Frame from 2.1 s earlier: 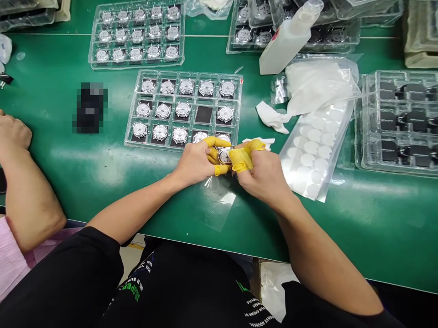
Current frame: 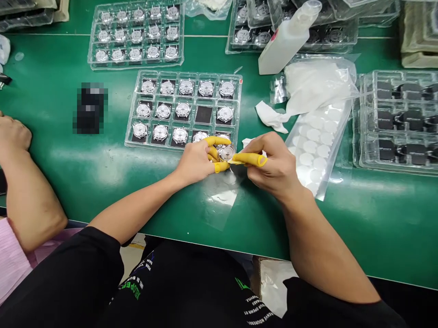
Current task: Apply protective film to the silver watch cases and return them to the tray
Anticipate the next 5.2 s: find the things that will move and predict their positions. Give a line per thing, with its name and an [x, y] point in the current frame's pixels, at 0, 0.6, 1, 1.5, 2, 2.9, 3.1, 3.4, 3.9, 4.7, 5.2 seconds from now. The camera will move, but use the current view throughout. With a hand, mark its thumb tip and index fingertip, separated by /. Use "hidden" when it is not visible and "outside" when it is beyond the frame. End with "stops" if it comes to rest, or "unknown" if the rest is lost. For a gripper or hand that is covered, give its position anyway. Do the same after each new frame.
silver watch case: [226, 153] [229, 157] [239, 157] [204, 93] [204, 100] [203, 116] stops
silver watch case: [183, 110] [183, 110] [183, 110] [183, 110] [183, 111] [230, 156] [228, 156] [229, 153] [228, 158] [230, 152] [234, 156]
small white wiping cloth: [236, 160] [244, 157] [259, 141] [259, 141] [259, 141] [259, 141] [258, 143] [257, 146] [238, 163] [262, 140] [257, 136]
clear strip of round protective films: [229, 180] [238, 175] [233, 187] [233, 183] [238, 172] [235, 183] [229, 183] [239, 174] [234, 182] [234, 175] [240, 174]
left hand: [228, 168]/[229, 145] [229, 171]/[233, 149] [234, 170]/[234, 138] [235, 172]/[234, 160] [235, 170]/[234, 158] [234, 174]/[234, 148] [233, 172]/[234, 147] [233, 170]/[234, 145] [230, 172]/[234, 148] [232, 168]/[233, 142] [233, 170]/[239, 145]
right hand: [251, 157]/[236, 165] [248, 158]/[245, 157] [235, 152]/[241, 141] [194, 103]/[202, 106] [180, 110]/[189, 96] [226, 165]/[238, 141] [238, 151]/[243, 139] [256, 142]/[256, 142] [232, 159]/[232, 158] [252, 143]/[255, 132] [250, 157]/[250, 158]

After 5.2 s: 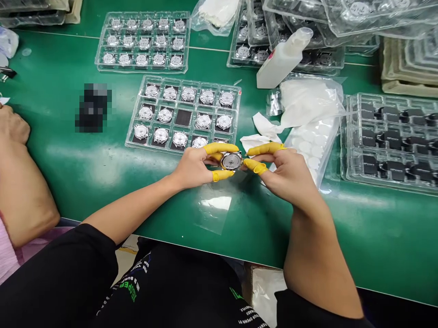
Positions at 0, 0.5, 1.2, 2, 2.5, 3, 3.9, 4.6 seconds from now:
silver watch case: [231, 161] [227, 160] [225, 161] [226, 161] [226, 162] [226, 160] [227, 164] [182, 120]
clear strip of round protective films: [236, 179] [235, 179] [232, 183] [232, 184] [231, 185] [233, 181] [231, 187] [230, 183]
left hand: [230, 175]/[236, 151] [228, 174]/[232, 150] [230, 175]/[230, 152] [228, 176]/[230, 154] [229, 176]/[230, 154] [228, 175]/[229, 152] [227, 176]/[232, 155] [230, 179]/[232, 164]
right hand: [246, 163]/[246, 164] [264, 154]/[264, 153] [233, 159]/[234, 159] [229, 157]/[234, 160] [231, 155]/[236, 157] [241, 149]/[236, 160] [230, 158]/[230, 153] [181, 116]/[183, 115]

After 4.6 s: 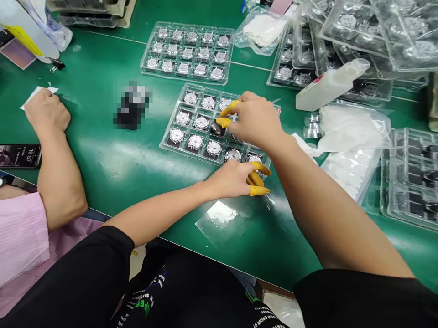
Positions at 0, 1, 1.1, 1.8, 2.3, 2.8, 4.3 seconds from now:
silver watch case: [201, 122] [203, 119] [217, 110] [270, 177] [266, 177] [268, 170] [265, 171]
small white wiping cloth: [298, 161] [298, 161] [298, 161] [298, 161] [298, 161] [305, 163] [307, 164]
clear strip of round protective films: [264, 198] [265, 200] [266, 198] [264, 201] [264, 198] [279, 190] [277, 188]
left hand: [266, 194]/[268, 179] [255, 188]/[254, 184] [258, 188]/[258, 182] [265, 193]/[272, 170] [261, 191]/[270, 170] [273, 187]/[270, 159] [270, 187]/[269, 162]
right hand: [218, 123]/[220, 122] [197, 123]/[203, 117] [206, 122]/[211, 115] [267, 186]/[284, 183] [275, 182]/[282, 170] [293, 163]/[294, 164] [287, 165]/[289, 154]

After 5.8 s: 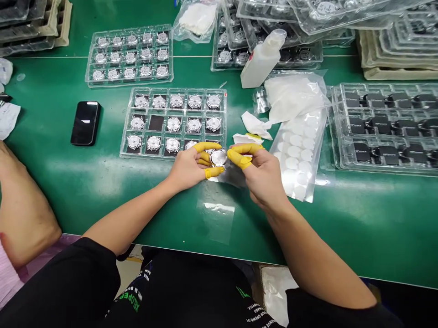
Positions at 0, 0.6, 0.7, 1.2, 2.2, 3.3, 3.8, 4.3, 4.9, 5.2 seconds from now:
silver watch case: [218, 158] [217, 158] [218, 159] [219, 158] [221, 161] [223, 125] [154, 119] [154, 121] stops
silver watch case: [137, 123] [137, 123] [137, 123] [137, 123] [137, 123] [137, 123] [137, 123] [142, 119] [221, 170] [221, 167]
clear strip of round protective films: [231, 178] [228, 178] [228, 178] [234, 174] [228, 185] [234, 180] [226, 190] [222, 189] [226, 190] [232, 185]
left hand: [222, 173]/[220, 149] [221, 173]/[220, 150] [221, 173]/[220, 150] [222, 173]/[220, 150] [222, 176]/[223, 153] [222, 179]/[232, 167] [221, 176]/[221, 175] [217, 175]/[219, 169] [222, 183]/[227, 162] [223, 180]/[225, 160]
right hand: [229, 153]/[231, 152] [223, 156]/[224, 157] [223, 156]/[224, 157] [302, 127]/[294, 137] [222, 151]/[229, 167] [214, 122]/[223, 117] [146, 122]/[151, 119] [132, 115]/[143, 111] [215, 171]/[223, 150] [241, 140]/[242, 136]

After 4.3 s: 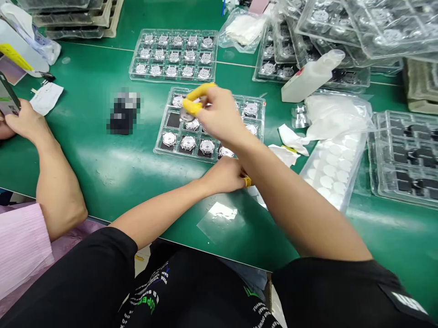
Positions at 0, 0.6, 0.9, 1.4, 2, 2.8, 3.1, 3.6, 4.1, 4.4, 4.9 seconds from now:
silver watch case: [188, 113] [262, 175] [261, 172] [258, 166] [257, 170] [263, 165] [265, 169] [259, 164] stops
small white wiping cloth: [283, 155] [283, 155] [282, 152] [282, 172] [271, 176] [297, 153] stops
clear strip of round protective films: [256, 195] [262, 196] [270, 192] [269, 192] [264, 195] [276, 180] [278, 177] [274, 181] [267, 186] stops
left hand: [252, 180]/[256, 175] [259, 189]/[266, 169] [260, 186]/[263, 166] [259, 181]/[261, 159] [258, 184]/[262, 161] [261, 178]/[264, 155] [262, 182]/[268, 159] [261, 179]/[259, 155] [257, 180]/[261, 157] stops
right hand: [181, 107]/[189, 105] [260, 175]/[263, 156] [279, 149]/[280, 145] [265, 167]/[264, 168] [266, 170]/[264, 168] [283, 172]/[282, 162] [287, 168]/[285, 169] [297, 174]/[302, 172] [266, 164]/[265, 165] [263, 164]/[263, 166] [261, 165]/[262, 165]

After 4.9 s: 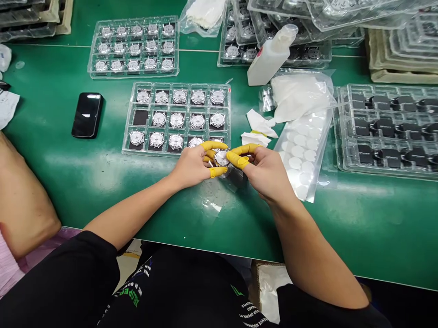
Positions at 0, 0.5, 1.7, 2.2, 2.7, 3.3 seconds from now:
clear strip of round protective films: [234, 178] [235, 177] [235, 177] [235, 177] [234, 177] [225, 188]
right hand: [223, 156]/[228, 156] [223, 156]/[228, 156] [225, 154]/[230, 154] [225, 154]/[230, 153] [226, 154]/[230, 153] [214, 160]/[224, 158]

